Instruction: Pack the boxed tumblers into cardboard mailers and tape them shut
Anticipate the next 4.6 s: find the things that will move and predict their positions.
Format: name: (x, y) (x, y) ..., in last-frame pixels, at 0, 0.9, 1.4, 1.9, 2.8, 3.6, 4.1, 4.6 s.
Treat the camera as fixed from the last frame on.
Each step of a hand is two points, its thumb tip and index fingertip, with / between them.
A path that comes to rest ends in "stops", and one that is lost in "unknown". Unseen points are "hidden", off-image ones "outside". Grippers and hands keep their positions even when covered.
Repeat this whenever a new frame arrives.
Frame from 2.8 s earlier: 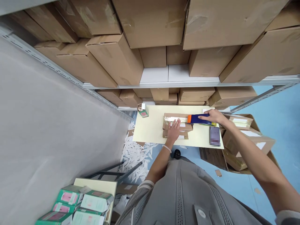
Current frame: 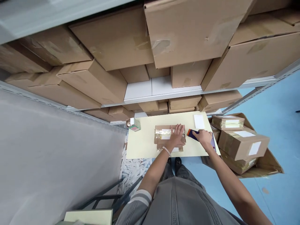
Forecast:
small brown cardboard mailer box: (169, 136) (167, 138) (167, 139) (165, 138) (163, 135) (164, 140) (166, 140) (165, 136)
orange and blue tape dispenser: (194, 134) (188, 143) (187, 150) stops
left hand: (185, 145)/(184, 127) (185, 145)/(187, 138) (151, 133)/(156, 132) (143, 136)/(151, 134) (137, 139)/(146, 135) (139, 142)/(148, 141) (146, 142)/(154, 139) (153, 140)/(150, 136)
right hand: (193, 133)/(198, 136) (186, 147)/(187, 147) unknown

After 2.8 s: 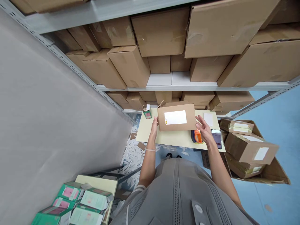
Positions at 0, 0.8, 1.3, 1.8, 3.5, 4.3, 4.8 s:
small brown cardboard mailer box: (177, 117) (176, 122) (177, 126) (176, 123) stops
left hand: (155, 116)/(161, 116) (155, 120)/(162, 122) (160, 124)/(165, 124) (165, 123)/(162, 121) (171, 130)/(163, 121) (172, 137)/(163, 121) (171, 135)/(164, 123)
right hand: (196, 125)/(198, 116) (196, 128)/(194, 128) (194, 130)/(188, 129) (190, 128)/(188, 124) (186, 129)/(186, 122) (183, 135)/(188, 125) (152, 119)/(150, 108)

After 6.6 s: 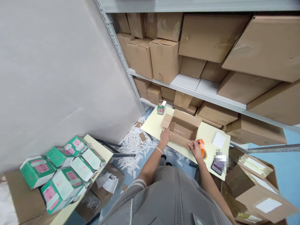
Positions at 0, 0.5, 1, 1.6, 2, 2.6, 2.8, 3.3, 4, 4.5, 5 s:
small brown cardboard mailer box: (183, 130) (172, 133) (106, 170) (37, 193) (44, 186) (44, 187) (42, 187) (40, 187) (37, 190) (36, 191) (31, 194)
left hand: (170, 135)/(170, 128) (160, 142)/(153, 134) (95, 200)/(77, 199) outside outside outside outside outside outside (15, 223)/(7, 210) (28, 218)/(30, 210)
right hand: (190, 144)/(189, 141) (184, 147)/(183, 144) (128, 175)/(130, 167) (63, 190)/(72, 180) (59, 188)/(70, 178) (57, 187)/(68, 177) (55, 187)/(67, 178) (54, 187)/(66, 177) (52, 189)/(64, 179) (51, 190)/(62, 181) (50, 193)/(52, 186)

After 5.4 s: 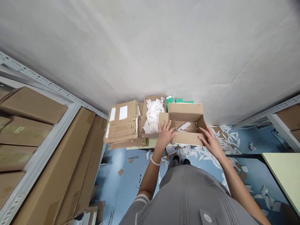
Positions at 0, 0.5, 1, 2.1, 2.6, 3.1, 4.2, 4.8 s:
small brown cardboard mailer box: (186, 124) (186, 124) (197, 126) outside outside outside outside outside
handful of white paper strips: (184, 126) (184, 126) (198, 127) outside outside stops
left hand: (176, 134)/(175, 129) (165, 122)/(165, 116) (175, 120)/(176, 115) outside outside outside outside outside
right hand: (200, 137)/(200, 128) (201, 131)/(202, 122) (217, 138)/(220, 129) outside outside outside outside outside

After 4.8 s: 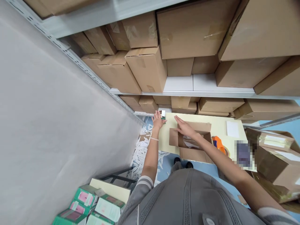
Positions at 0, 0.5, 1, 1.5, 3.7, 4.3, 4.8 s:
green boxed tumbler: (162, 116) (162, 117) (162, 117) (175, 115) (193, 143) (195, 145) (195, 145)
left hand: (167, 119)/(159, 111) (162, 119)/(156, 111) (160, 119)/(156, 111) (158, 116)/(162, 117) unknown
right hand: (176, 128)/(174, 116) (161, 121)/(160, 110) (159, 120)/(160, 113) (178, 119)/(181, 107) (197, 139)/(199, 138) (211, 150)/(210, 141) (204, 164)/(204, 149)

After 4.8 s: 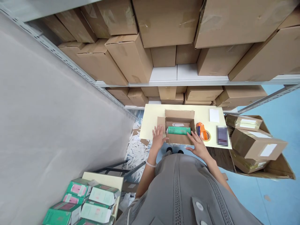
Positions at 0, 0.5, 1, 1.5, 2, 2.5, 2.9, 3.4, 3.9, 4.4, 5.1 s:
left hand: (168, 138)/(163, 126) (168, 140)/(159, 126) (170, 139)/(159, 125) (175, 143)/(166, 125) (170, 133)/(167, 123) (166, 129)/(164, 121) (166, 129)/(164, 119) (170, 130)/(174, 122) (176, 134)/(176, 126) stops
right hand: (187, 146)/(187, 133) (189, 146)/(186, 132) (188, 145)/(186, 131) (190, 138)/(190, 125) (189, 128)/(191, 119) (180, 123)/(180, 108) (179, 122)/(179, 109) (180, 138)/(179, 127) (181, 136)/(180, 126) (185, 136)/(182, 128) (201, 136)/(201, 134)

